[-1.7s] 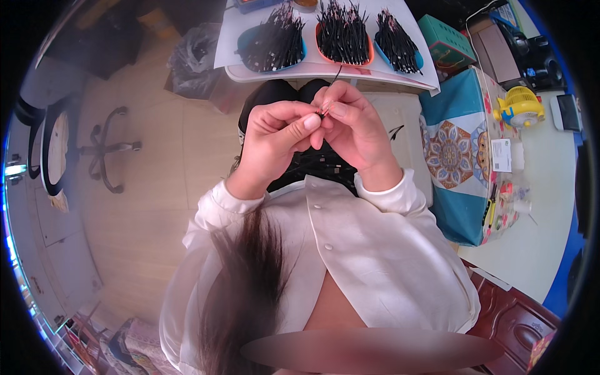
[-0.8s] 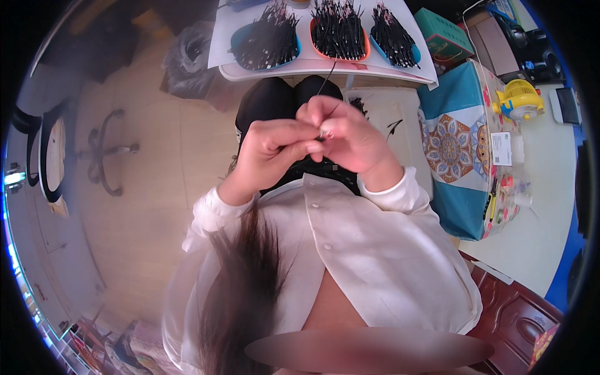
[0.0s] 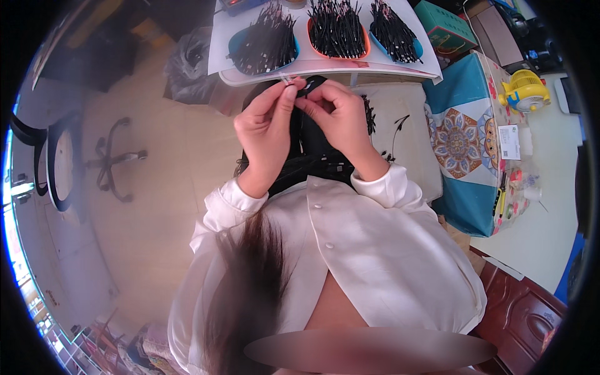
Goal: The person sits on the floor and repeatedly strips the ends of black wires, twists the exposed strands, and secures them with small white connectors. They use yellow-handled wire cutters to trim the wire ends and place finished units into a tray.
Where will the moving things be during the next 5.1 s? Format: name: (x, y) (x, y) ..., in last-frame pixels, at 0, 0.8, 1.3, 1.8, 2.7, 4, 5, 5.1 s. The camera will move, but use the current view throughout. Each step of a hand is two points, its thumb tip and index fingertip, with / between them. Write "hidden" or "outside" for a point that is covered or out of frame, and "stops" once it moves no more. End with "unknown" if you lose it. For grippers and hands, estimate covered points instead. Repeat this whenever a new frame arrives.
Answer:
bunch of black wires with stripped ends: (294, 90) (321, 104) (329, 116) (333, 131) (330, 133) (323, 126) (326, 149) (326, 150)
left hand: (292, 90)/(293, 80) (316, 106)/(328, 110) (323, 120)/(335, 129) (327, 133)/(340, 133) (328, 134)/(340, 138) (323, 132)/(330, 135) (323, 151)/(325, 158) (323, 154)/(326, 160)
right hand: (300, 106)/(312, 103) (339, 104)/(338, 96) (346, 97)/(333, 98) (341, 113)/(335, 119) (332, 122)/(334, 125) (354, 96)/(351, 117) (348, 154)/(344, 140) (346, 153)/(346, 142)

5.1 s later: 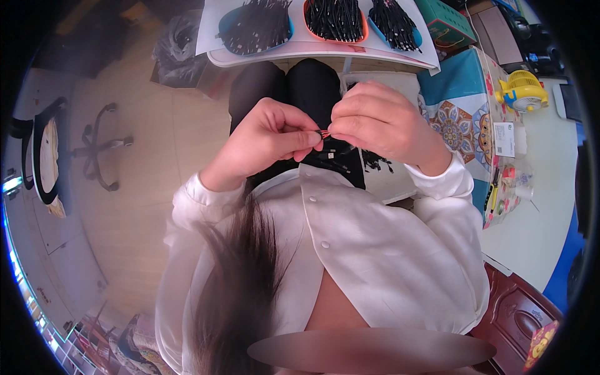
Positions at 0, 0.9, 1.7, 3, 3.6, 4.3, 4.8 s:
bunch of black wires with stripped ends: (320, 134) (316, 137) (322, 141) (310, 141) (306, 143) (319, 152) (319, 144)
left hand: (316, 139)/(319, 145) (311, 141)/(314, 146) (316, 146)/(316, 143) (303, 141)/(310, 144) (295, 142)/(304, 140) (311, 152)/(319, 152) (315, 146)/(324, 143)
right hand: (341, 139)/(342, 126) (340, 134)/(340, 116) (342, 147)/(339, 132) (327, 138)/(334, 134) (336, 148)/(332, 137) (332, 154)/(327, 154) (338, 144)/(336, 133)

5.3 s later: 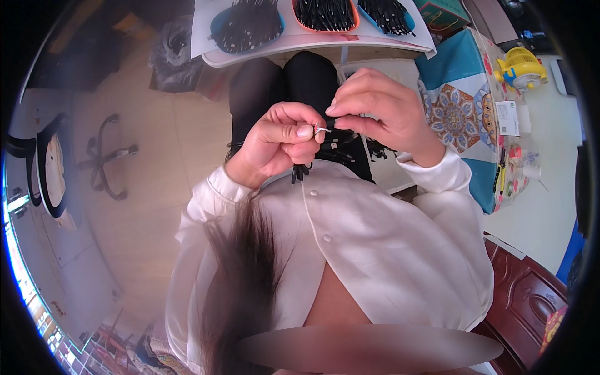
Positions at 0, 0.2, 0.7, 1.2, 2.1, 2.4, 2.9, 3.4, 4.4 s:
bunch of black wires with stripped ends: (314, 131) (319, 135) (326, 151) (227, 60) outside outside outside outside outside
left hand: (304, 129)/(315, 127) (307, 134)/(319, 132) (320, 152)/(329, 148) (219, 69)/(224, 50) outside outside outside outside outside
right hand: (338, 126)/(335, 111) (334, 137)/(333, 125) (332, 151)/(338, 148) (339, 90)/(333, 78) (326, 97)/(321, 87) stops

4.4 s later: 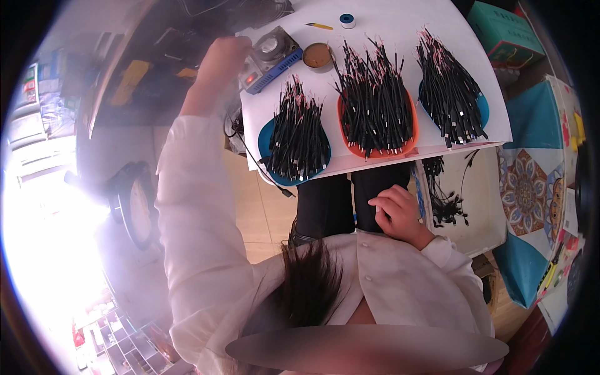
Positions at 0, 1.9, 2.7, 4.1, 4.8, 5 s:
bunch of black wires with stripped ends: hidden hidden (256, 186) (360, 184) (325, 236) (315, 247)
left hand: (248, 51)/(248, 47) (288, 143)/(284, 135) (236, 163)/(240, 157) (356, 185)/(366, 189) (310, 227)/(328, 220) (306, 258)/(322, 251)
right hand: (381, 208)/(376, 203) (420, 163)/(424, 161) (359, 96)/(375, 98) (450, 77)/(457, 79) (341, 236)/(351, 234) (324, 260)/(333, 256)

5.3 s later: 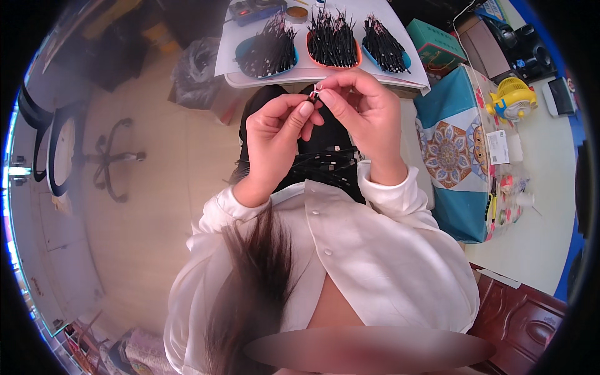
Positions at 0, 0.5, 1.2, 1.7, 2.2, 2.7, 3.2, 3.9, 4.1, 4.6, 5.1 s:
bunch of black wires with stripped ends: (312, 97) (306, 93) (316, 103) (314, 102) (318, 110) (320, 112) (320, 124) (314, 133) (314, 127) (306, 129) (309, 134)
left hand: (306, 104)/(314, 99) (300, 96)/(311, 95) (310, 107)/(318, 102) (308, 106)/(316, 98) (311, 113)/(321, 115) (310, 111)/(319, 111) (312, 121)/(320, 130) (305, 131)/(315, 139) (303, 128)/(315, 127) (294, 128)/(306, 133) (302, 136)/(310, 131)
right hand: (325, 97)/(326, 91) (317, 100)/(325, 98) (330, 98)/(324, 97) (329, 99)/(321, 95) (326, 102)/(322, 101) (332, 104)/(330, 104) (325, 120)/(329, 117) (321, 125)/(324, 120) (324, 117)/(321, 113) (316, 122)/(314, 117) (321, 121)/(318, 124)

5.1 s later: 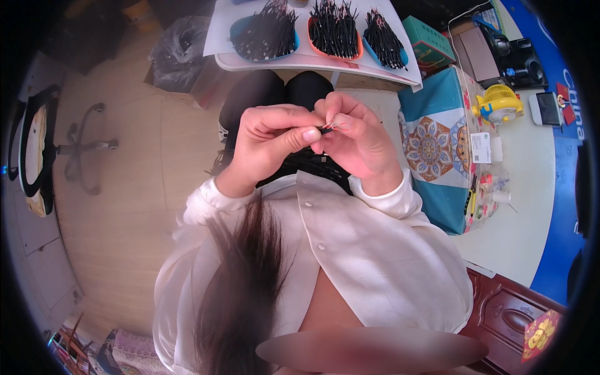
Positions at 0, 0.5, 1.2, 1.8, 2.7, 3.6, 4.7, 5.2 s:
bunch of black wires with stripped ends: (323, 130) (317, 130) (317, 130) (172, 151) (191, 143) (277, 113) (282, 107) (293, 104)
left hand: (316, 132)/(325, 127) (305, 127)/(315, 134) (309, 138)/(316, 130) (158, 120)/(169, 115) (188, 151)/(205, 164) (270, 115)/(282, 115) (272, 107)/(282, 103) (287, 103)/(291, 105)
right hand: (339, 118)/(334, 120) (326, 126)/(318, 109) (330, 117)/(326, 119) (264, 139)/(263, 133) (323, 148)/(332, 145) (297, 84)/(293, 78) (324, 118)/(323, 117) (456, 185)/(470, 194)

